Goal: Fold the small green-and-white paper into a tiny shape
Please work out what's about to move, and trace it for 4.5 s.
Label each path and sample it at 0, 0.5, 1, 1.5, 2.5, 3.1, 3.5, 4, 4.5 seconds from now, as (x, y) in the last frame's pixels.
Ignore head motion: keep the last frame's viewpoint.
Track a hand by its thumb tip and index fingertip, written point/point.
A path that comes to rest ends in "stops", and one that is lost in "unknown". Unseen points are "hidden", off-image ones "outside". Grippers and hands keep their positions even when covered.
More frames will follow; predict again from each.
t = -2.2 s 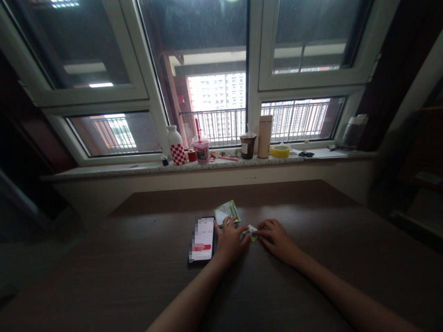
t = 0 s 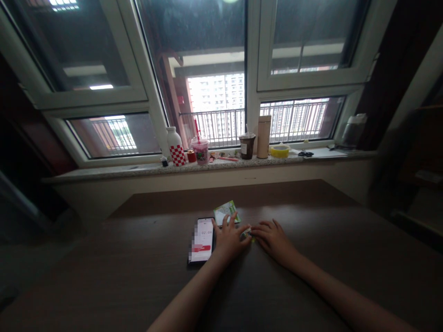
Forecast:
left hand: (251, 237)/(250, 226) (250, 238)/(252, 228) (251, 239)/(248, 237) (248, 234)/(247, 232) (250, 234)/(250, 226) (249, 234)/(249, 225) (249, 234)/(249, 227) (249, 235)/(249, 231) (249, 237)/(245, 240)
right hand: (257, 238)/(249, 233) (258, 238)/(249, 233) (258, 238)/(249, 233) (257, 236)/(248, 227) (256, 234)/(253, 229) (256, 233)/(261, 233) (257, 236)/(249, 233) stops

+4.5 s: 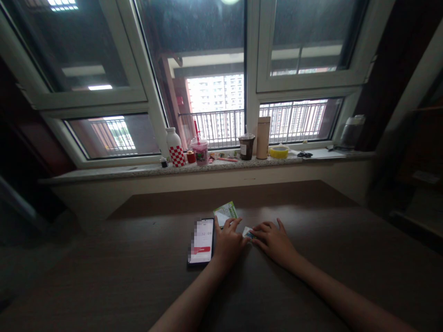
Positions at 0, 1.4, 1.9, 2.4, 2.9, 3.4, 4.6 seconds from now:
left hand: (249, 238)/(245, 241) (249, 240)/(250, 231) (250, 240)/(249, 230) (252, 244)/(251, 235) (253, 245)/(250, 235) (253, 243)/(249, 233) (250, 240)/(245, 231)
right hand: (254, 240)/(249, 233) (262, 235)/(256, 232) (257, 234)/(255, 234) (256, 233)/(256, 233) (256, 233)/(255, 231) (256, 232)/(255, 230) (251, 228)/(251, 227)

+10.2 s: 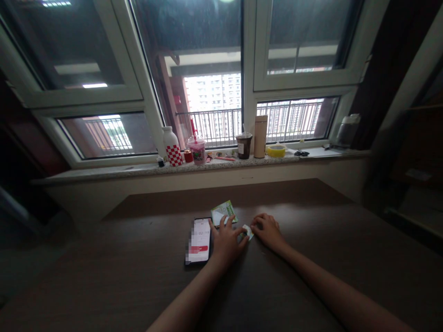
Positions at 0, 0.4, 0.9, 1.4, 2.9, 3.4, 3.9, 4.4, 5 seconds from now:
right hand: (252, 226)/(252, 227) (251, 229)/(251, 228) (251, 229)/(251, 227) (250, 233)/(252, 227) (250, 234)/(251, 227) (250, 239)/(251, 227) (250, 237)/(251, 228) (252, 233)/(252, 228) (251, 233)/(250, 229)

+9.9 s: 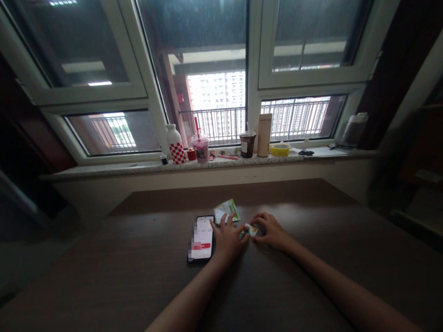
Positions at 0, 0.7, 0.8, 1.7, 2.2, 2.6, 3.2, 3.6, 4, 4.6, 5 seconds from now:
right hand: (253, 238)/(251, 225) (253, 230)/(250, 228) (253, 229)/(249, 227) (257, 231)/(249, 229) (250, 232)/(249, 233) (250, 231)/(250, 233) (252, 231)/(251, 231) (251, 234)/(251, 233) (255, 228)/(252, 229) (252, 232)/(246, 226) (253, 226)/(250, 224)

